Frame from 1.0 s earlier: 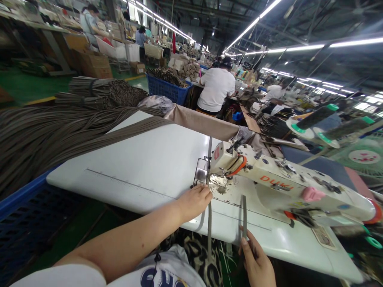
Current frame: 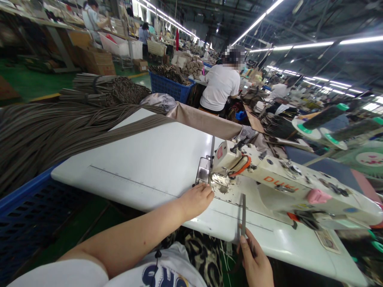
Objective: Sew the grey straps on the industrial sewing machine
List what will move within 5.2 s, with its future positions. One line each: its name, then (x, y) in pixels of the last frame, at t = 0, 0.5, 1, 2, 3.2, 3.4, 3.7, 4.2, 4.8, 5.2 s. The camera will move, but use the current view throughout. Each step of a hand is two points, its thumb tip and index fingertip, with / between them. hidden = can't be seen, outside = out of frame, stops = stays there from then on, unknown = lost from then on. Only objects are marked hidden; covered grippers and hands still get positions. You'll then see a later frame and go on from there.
grey fabric strap: (212, 151) (213, 149) (214, 147) (215, 146) (199, 143) (193, 144) (185, 147) (178, 148) (159, 144) (112, 132)
grey fabric strap: (243, 230) (241, 231) (235, 227) (209, 206) (212, 193) (213, 189) (212, 186) (212, 186) (210, 188) (209, 188)
small metal thread snips: hidden hidden hidden hidden (211, 201) (201, 193) (195, 185) (191, 184) (206, 208) (208, 205)
left hand: (210, 198)/(211, 195) (206, 190)/(210, 188) (205, 184)/(210, 184) (211, 165)/(215, 160) (201, 158)/(196, 161) (195, 165)/(190, 165) (184, 176)/(180, 174) (174, 182)/(170, 181) (128, 162)/(130, 159) (30, 151)/(37, 154)
right hand: (240, 236)/(241, 229) (239, 235)/(239, 227) (233, 234)/(233, 223) (212, 217)/(211, 205) (210, 202)/(206, 204) (204, 193)/(196, 197) (197, 181)/(189, 188) (191, 181)/(188, 189) (209, 206)/(210, 192) (208, 203)/(210, 192)

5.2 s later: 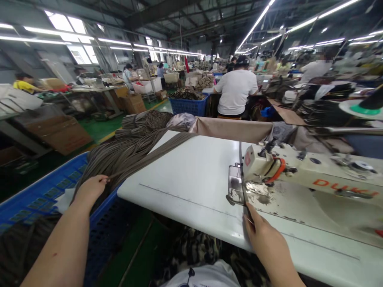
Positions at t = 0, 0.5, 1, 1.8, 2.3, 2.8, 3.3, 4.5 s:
grey fabric strap: (245, 199) (245, 197) (245, 197) (245, 198) (249, 213) (246, 197) (243, 175) (243, 156)
small metal thread snips: (248, 219) (250, 219) (250, 220) (249, 224) (265, 226) (272, 230) stops
right hand: (247, 216)/(248, 204) (247, 215)/(248, 203) (247, 215)/(246, 203) (249, 219)/(249, 204) (260, 220)/(257, 209) (270, 226)/(263, 217) stops

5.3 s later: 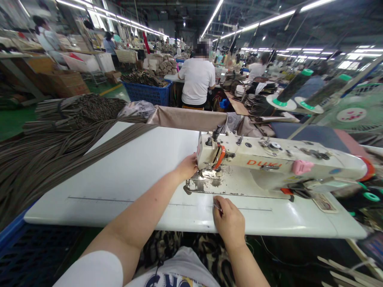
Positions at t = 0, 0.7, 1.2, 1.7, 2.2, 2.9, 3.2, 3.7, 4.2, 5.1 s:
grey fabric strap: (199, 147) (185, 143) (182, 147) (180, 152) (183, 163) (165, 187) (160, 204) (158, 193) (194, 209) (197, 206)
small metal thread snips: (218, 206) (218, 207) (218, 208) (218, 208) (217, 207) (242, 223) (285, 254) hidden hidden hidden
left hand: (200, 165)/(205, 162) (197, 168)/(197, 167) (192, 174)/(195, 174) (193, 182)/(196, 179) (200, 190)/(200, 185) (200, 206)/(202, 190) (204, 201)/(206, 189) (201, 200)/(200, 193) (201, 201)/(200, 192) (201, 199)/(203, 192)
right hand: (219, 205)/(215, 198) (220, 205)/(215, 198) (220, 205)/(215, 198) (220, 206)/(215, 199) (219, 207)/(215, 200) (242, 220)/(234, 218) (292, 249)/(276, 244) outside outside outside

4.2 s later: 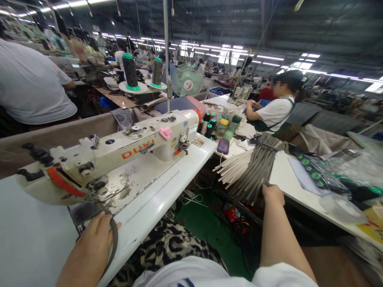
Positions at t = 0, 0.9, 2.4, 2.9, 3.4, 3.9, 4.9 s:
grey fabric strap: (114, 239) (115, 233) (123, 230) (122, 222) (81, 196) (55, 181) (59, 172)
grey fabric strap: (266, 171) (236, 183) hidden hidden (174, 186) (161, 197) (149, 209)
left hand: (116, 223)/(113, 215) (116, 221)/(114, 213) (108, 217)/(110, 212) (109, 217)/(111, 212) (108, 218)/(111, 213) (110, 217)/(111, 214) (97, 217)/(104, 205)
right hand: (263, 185)/(266, 186) (222, 176)/(224, 180) unknown

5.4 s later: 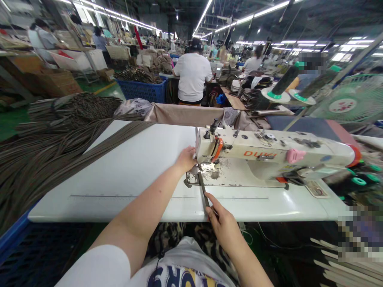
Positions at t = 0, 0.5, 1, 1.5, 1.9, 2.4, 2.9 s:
grey fabric strap: (196, 138) (197, 137) (198, 137) (186, 137) (169, 143) (157, 150) (147, 154)
grey fabric strap: (206, 199) (204, 194) (204, 192) (201, 181) (200, 176) stops
small metal thread snips: hidden hidden hidden hidden (188, 185) (176, 182) (197, 191)
left hand: (199, 158)/(200, 150) (200, 156)/(201, 149) (199, 154)/(201, 151) (191, 148)/(189, 151) (176, 164)/(173, 165) (164, 183)/(161, 182) (143, 184)/(144, 182)
right hand: (208, 207)/(206, 193) (206, 199)/(204, 189) (206, 197)/(204, 187) (205, 191)/(203, 187) (189, 182)/(183, 188) (176, 176)/(173, 184) (199, 190)/(197, 182)

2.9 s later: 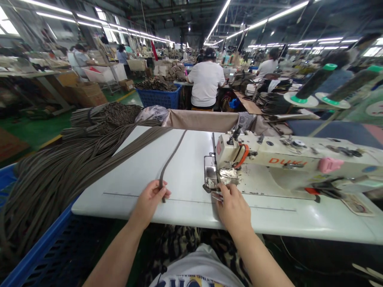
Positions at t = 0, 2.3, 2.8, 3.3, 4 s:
small metal thread snips: (217, 197) hidden hidden hidden (234, 206)
left hand: (167, 186)/(166, 185) (199, 186)/(199, 175) (223, 196)/(222, 182) stops

